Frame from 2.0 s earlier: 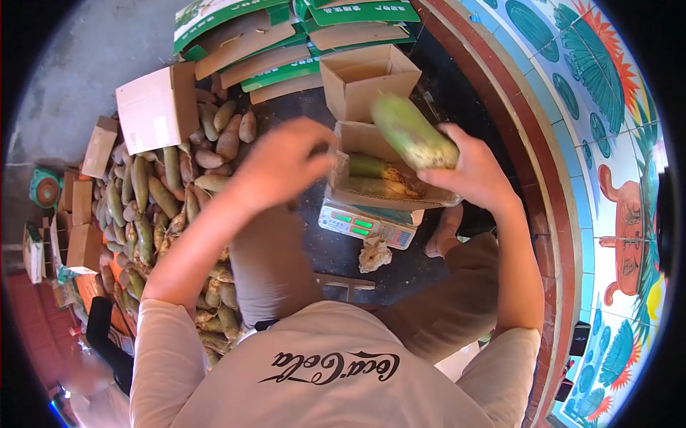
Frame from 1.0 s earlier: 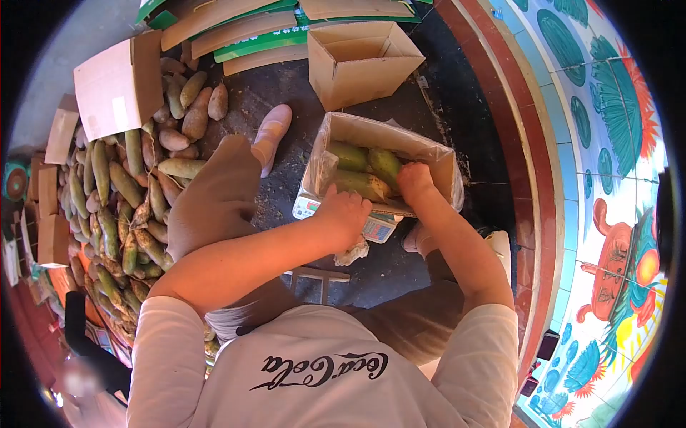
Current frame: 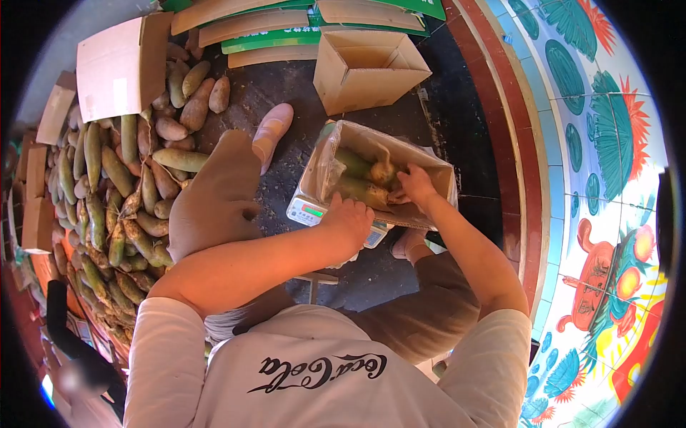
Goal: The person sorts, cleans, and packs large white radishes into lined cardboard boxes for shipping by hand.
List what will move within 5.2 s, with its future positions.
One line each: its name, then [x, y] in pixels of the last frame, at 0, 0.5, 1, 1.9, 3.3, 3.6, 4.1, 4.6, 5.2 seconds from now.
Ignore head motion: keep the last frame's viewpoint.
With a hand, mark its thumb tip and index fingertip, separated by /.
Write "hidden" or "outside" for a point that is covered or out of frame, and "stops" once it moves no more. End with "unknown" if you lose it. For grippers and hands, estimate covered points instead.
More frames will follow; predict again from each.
green radish with yellowish root end: [383, 171] [373, 170] [372, 170] hidden [369, 180] [365, 174] [377, 175] stops
plastic-lined cardboard box: [379, 175] [382, 174] [382, 175] [385, 175] [387, 177] [387, 176] [385, 174] [373, 181] [375, 189]
left hand: [356, 246]/[361, 216] [358, 244]/[361, 217] [358, 245]/[361, 218] [355, 245]/[360, 220] [355, 246]/[362, 220] [355, 245]/[364, 217] [360, 240]/[365, 214] [149, 204]/[143, 187] [182, 322]/[179, 321]
right hand: [395, 170]/[399, 166] [379, 189]/[384, 159] [376, 186]/[381, 157] [359, 185]/[352, 148] [386, 179]/[379, 163] [380, 180]/[375, 164] [394, 172]/[397, 161] [445, 214]/[450, 214] [409, 231]/[417, 233]

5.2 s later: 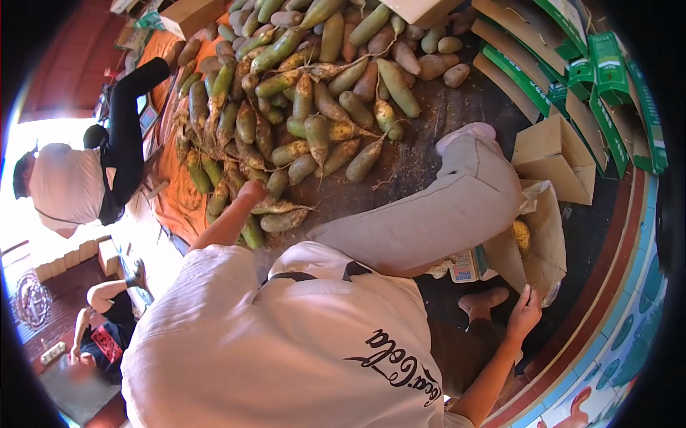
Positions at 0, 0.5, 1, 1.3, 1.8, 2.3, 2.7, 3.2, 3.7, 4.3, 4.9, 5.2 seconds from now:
green radish with dark-spotted end: hidden hidden hidden hidden [299, 165] [287, 180] [313, 144] [344, 144] [342, 154] [370, 151] [400, 131] [556, 155]
large green radish with long taproot: [252, 230] [252, 230] [252, 230] [252, 230] [252, 230] [252, 230] [252, 230] [252, 230] [256, 235] [251, 229] [344, 135] [366, 83]
plastic-lined cardboard box: [527, 242] [534, 245] [544, 250] [543, 249] [543, 247] [537, 228] [539, 243] stops
left hand: [267, 191]/[263, 188] [276, 176]/[273, 160] [280, 161]/[283, 145] [289, 169]/[284, 152] [300, 179]/[287, 162] [279, 181]/[282, 181] [293, 151]/[315, 135] [242, 215]/[236, 222] [260, 231]/[248, 239] [249, 225]/[255, 232] [324, 149]/[341, 144] [336, 96]/[357, 89]
right hand: [528, 287]/[528, 294] [509, 283]/[510, 293] [495, 283]/[496, 293] [492, 281]/[493, 292] [490, 281]/[491, 290] [536, 247]/[532, 248] [365, 165]/[348, 112] [364, 168]/[386, 149] [359, 174]/[385, 164] [380, 171]/[398, 161] [406, 143]/[418, 140] [579, 220]/[585, 199]

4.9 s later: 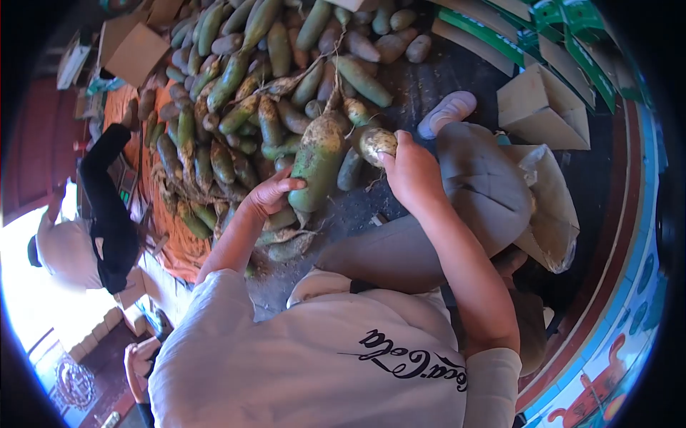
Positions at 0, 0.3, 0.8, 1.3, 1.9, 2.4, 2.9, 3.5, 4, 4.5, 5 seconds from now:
green radish with dark-spotted end: [375, 146] [547, 171] [461, 236] [422, 229] stops
large green radish with long taproot: [318, 160] [347, 110] [553, 201] [533, 244] [495, 249] [473, 260] [491, 265] [497, 254] [503, 280] [522, 277] [522, 282]
dirty white rag: hidden [460, 256] [460, 256] [439, 245] [467, 235] [437, 193] [402, 169] [378, 158] [419, 233] stops
left hand: [303, 184]/[319, 168] [294, 135]/[316, 111] [453, 203]/[464, 133] [480, 239]/[462, 204] [455, 254]/[445, 218] [436, 264]/[429, 219] [464, 288]/[455, 234] [478, 291]/[475, 235] [494, 269]/[476, 232] [514, 247]/[515, 232] [507, 254]/[509, 252]
right hand: [385, 154]/[397, 146] [589, 230]/[594, 198] [467, 238]/[472, 229] [454, 245]/[460, 239] [509, 277]/[518, 266] [470, 219]/[478, 208] [524, 213]/[504, 195] [481, 205]/[475, 190] [490, 271]/[527, 253] [489, 284]/[535, 256] [496, 296]/[532, 269]

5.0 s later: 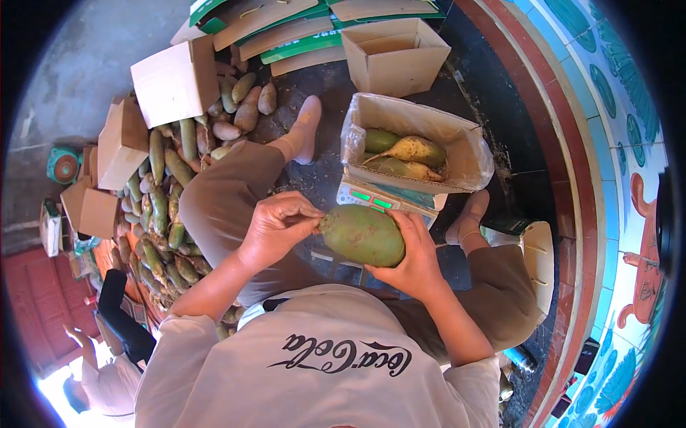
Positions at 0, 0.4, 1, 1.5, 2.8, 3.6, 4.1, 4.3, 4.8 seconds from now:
large green radish with long taproot: [362, 235] [446, 152] [381, 161] [390, 162] stops
dirty white rag: [371, 241] [371, 241] [371, 241] [371, 241] [401, 275] [395, 286] [407, 267] stops
left hand: [318, 223]/[320, 219] [350, 188]/[355, 167] [349, 196]/[361, 168] [303, 175]/[303, 150] [207, 219]/[210, 196] [183, 228]/[184, 218] [151, 193]/[147, 176] [165, 170]/[162, 151] [298, 195]/[302, 186]
right hand: [375, 263]/[392, 212] [461, 185]/[474, 136] [394, 173]/[395, 149] [404, 189]/[410, 178] [404, 256]/[409, 252] [396, 255]/[402, 248] [366, 247]/[370, 239] [364, 255]/[371, 247] [356, 247]/[364, 244]

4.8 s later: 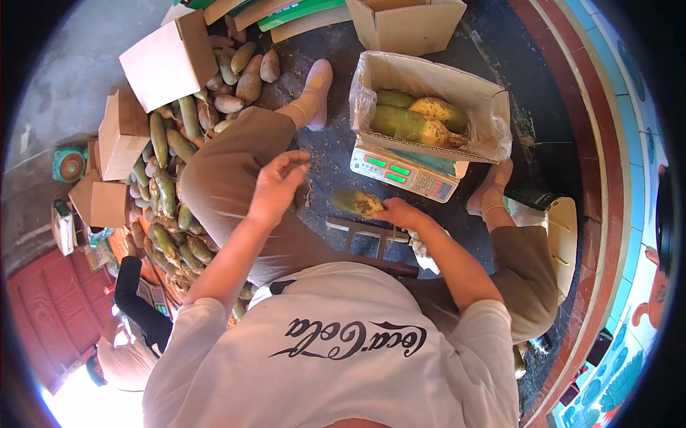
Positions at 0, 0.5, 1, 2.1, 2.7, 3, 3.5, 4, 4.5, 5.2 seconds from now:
green radish with dark-spotted end: [357, 203] [367, 215] [373, 227] [399, 93] [407, 95] [411, 95] [410, 92] [404, 97] stops
left hand: [304, 167]/[309, 157] [332, 187]/[340, 188] [329, 220]/[331, 219] [314, 197]/[315, 188] [319, 193]/[318, 182] stops
right hand: [372, 218]/[381, 215] [384, 251]/[392, 212] [383, 253]/[389, 208] [423, 99]/[422, 86] [416, 71]/[420, 60] [433, 108]/[435, 81] [416, 103]/[432, 84] [412, 95]/[431, 94] [416, 86]/[431, 96] [410, 106]/[434, 101]

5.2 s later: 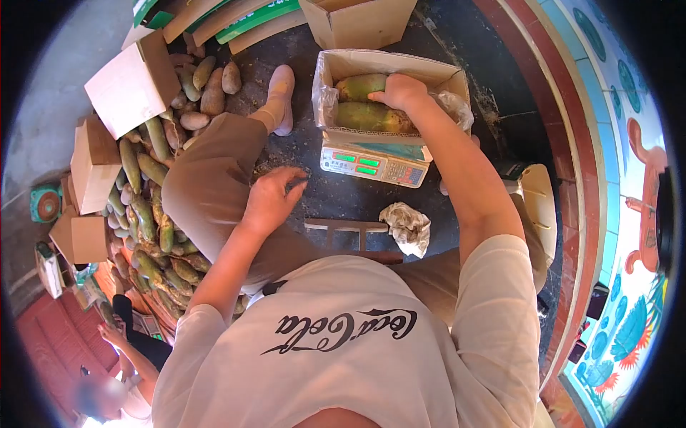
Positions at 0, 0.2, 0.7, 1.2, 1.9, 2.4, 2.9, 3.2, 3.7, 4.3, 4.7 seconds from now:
green radish with dark-spotted end: [362, 88] [369, 90] [369, 93] [369, 93] [369, 93] [369, 93] [368, 86] [364, 85] [451, 164] [394, 223] [358, 218]
left hand: [300, 185]/[300, 175] [291, 182]/[295, 176] [288, 181]/[298, 188] [297, 180]/[299, 179] [280, 162]/[288, 159] [249, 158]/[259, 145] [169, 196]/[173, 188] [186, 187]/[191, 181] [187, 201]/[190, 194] [195, 214]/[198, 208] [197, 216]/[200, 211]
right hand: [371, 98]/[394, 91] [391, 98]/[404, 87] [459, 183]/[456, 194] [442, 191]/[442, 189] [439, 172]/[444, 164] [411, 114]/[416, 103] [363, 88]/[387, 80] [359, 90]/[381, 80] [484, 173]/[478, 147] [396, 219]/[411, 207] [358, 214]/[375, 209]

